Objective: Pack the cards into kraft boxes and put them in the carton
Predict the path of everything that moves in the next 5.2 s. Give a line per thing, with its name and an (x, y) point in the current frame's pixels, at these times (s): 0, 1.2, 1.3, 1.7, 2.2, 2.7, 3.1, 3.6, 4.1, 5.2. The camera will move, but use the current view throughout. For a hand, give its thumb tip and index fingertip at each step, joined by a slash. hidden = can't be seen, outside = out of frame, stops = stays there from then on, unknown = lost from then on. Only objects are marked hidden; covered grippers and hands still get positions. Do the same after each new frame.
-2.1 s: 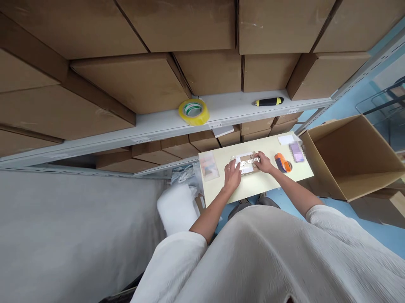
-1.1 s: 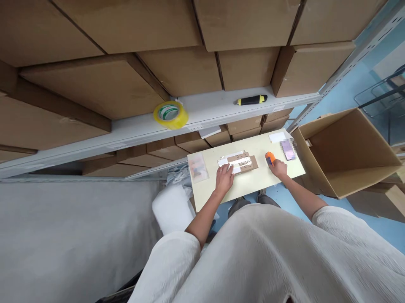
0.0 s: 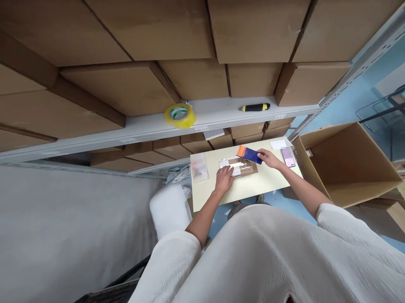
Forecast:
orange and blue tape dispenser: (249, 154) (246, 161) (247, 160) (247, 161) (244, 163) (234, 165) (235, 164) (233, 164) (234, 165) (238, 164)
left hand: (232, 176)/(235, 168) (231, 176)/(234, 169) (229, 170)/(232, 166) (235, 161)/(232, 160) (230, 164)/(225, 159) (220, 169)/(210, 165) (212, 171)/(205, 168) (217, 172)/(212, 168) (222, 171)/(217, 167) (233, 178)/(230, 159)
right hand: (256, 155)/(257, 156) (254, 168)/(254, 159) (255, 168)/(256, 159) (255, 168)/(256, 159) (254, 169)/(253, 160) (248, 171)/(246, 161) (249, 168)/(245, 160) (247, 168)/(244, 160) stops

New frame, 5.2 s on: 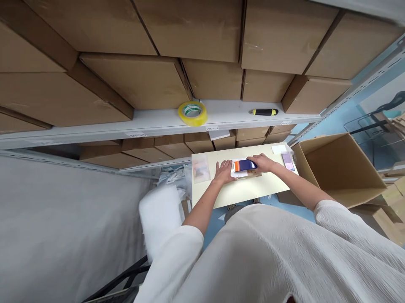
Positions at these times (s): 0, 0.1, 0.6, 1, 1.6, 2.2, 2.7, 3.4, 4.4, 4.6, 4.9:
orange and blue tape dispenser: (245, 165) (246, 165) (263, 162) (272, 160) (273, 161) (270, 162) (267, 162) (264, 162) (267, 175) (266, 168) (271, 159)
left hand: (236, 180)/(234, 161) (236, 179)/(233, 160) (233, 179)/(231, 160) (232, 178)/(230, 161) (233, 178)/(231, 160) (232, 178)/(231, 160) (242, 179)/(240, 157) (251, 176)/(252, 158) stops
right hand: (251, 171)/(247, 161) (253, 171)/(248, 161) (276, 165)/(268, 160) (283, 164)/(275, 159) (285, 165)/(277, 160) (278, 165)/(274, 161) (275, 166)/(269, 161) (266, 167)/(263, 162) (265, 177)/(260, 172) (271, 176)/(267, 170) (269, 158)/(272, 160)

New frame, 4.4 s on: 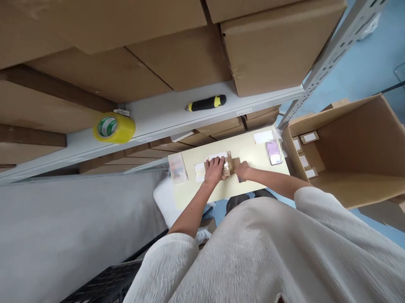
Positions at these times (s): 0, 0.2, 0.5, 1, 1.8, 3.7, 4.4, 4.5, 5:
small kraft box with white labels: (220, 165) (218, 165) (219, 165) (217, 166) (216, 168) (207, 160) (207, 167) (208, 167) (210, 165)
orange and blue tape dispenser: (241, 175) (242, 166) (247, 155) (249, 152) (254, 156) stops
left hand: (223, 175)/(225, 155) (224, 175)/(224, 156) (225, 175)/(224, 155) (228, 174)/(222, 154) (199, 167)/(195, 158) unknown
right hand: (241, 177)/(236, 169) (248, 174)/(246, 165) (245, 154)/(251, 153) (254, 156)/(255, 154) (234, 160)/(234, 157) (225, 150)/(226, 146) (220, 165)/(217, 161) (219, 167)/(216, 165) (222, 169)/(214, 154)

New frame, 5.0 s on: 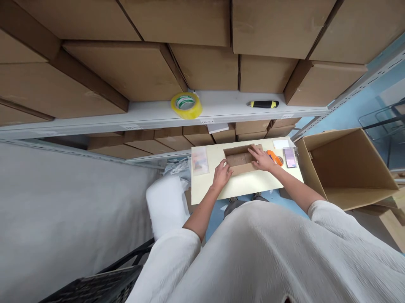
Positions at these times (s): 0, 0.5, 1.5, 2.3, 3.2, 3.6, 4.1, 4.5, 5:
cards in clear plastic bag: (200, 161) (200, 161) hidden (202, 160) (240, 152) (244, 157) (240, 158) stops
right hand: (252, 163)/(247, 149) (250, 166)/(244, 146) (250, 166)/(246, 145) (250, 166)/(246, 146) (249, 165)/(252, 143) (251, 164)/(251, 143) (261, 152)/(263, 142) (258, 154)/(256, 148) (253, 155)/(252, 141)

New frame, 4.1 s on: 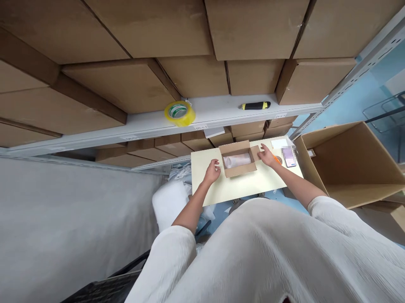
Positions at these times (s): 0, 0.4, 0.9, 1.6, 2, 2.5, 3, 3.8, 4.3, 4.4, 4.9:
orange and blue tape dispenser: (277, 160) (277, 160) (277, 160) (277, 160) (272, 158) (270, 159) (271, 159) (250, 147) (244, 150) stops
left hand: (219, 169)/(219, 160) (228, 177)/(221, 159) (228, 174)/(220, 160) (232, 168)/(233, 157) (234, 169)/(236, 159) (232, 170)/(235, 160) (231, 170)/(234, 160) (231, 169)/(236, 159) (230, 171)/(236, 162) (230, 168)/(235, 161) (232, 150)/(230, 151)
right hand: (258, 153)/(260, 143) (255, 155)/(253, 149) (251, 156)/(249, 143) (251, 158)/(248, 151) (265, 158)/(263, 154) (272, 165)/(271, 164) (273, 164)/(272, 162) (254, 154)/(256, 148) (249, 158)/(249, 150) stops

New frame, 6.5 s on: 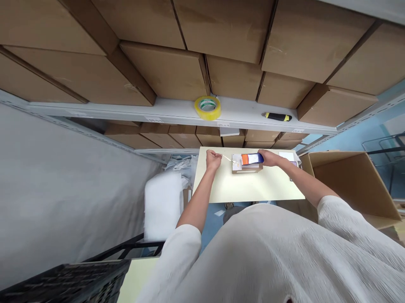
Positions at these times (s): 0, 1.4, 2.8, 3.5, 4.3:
orange and blue tape dispenser: (252, 159) (255, 157) (258, 160) (271, 162) (272, 161)
right hand: (262, 164)/(260, 159) (263, 163)/(261, 158) (268, 165)/(264, 159) (278, 167)/(276, 161) (280, 167)/(278, 161)

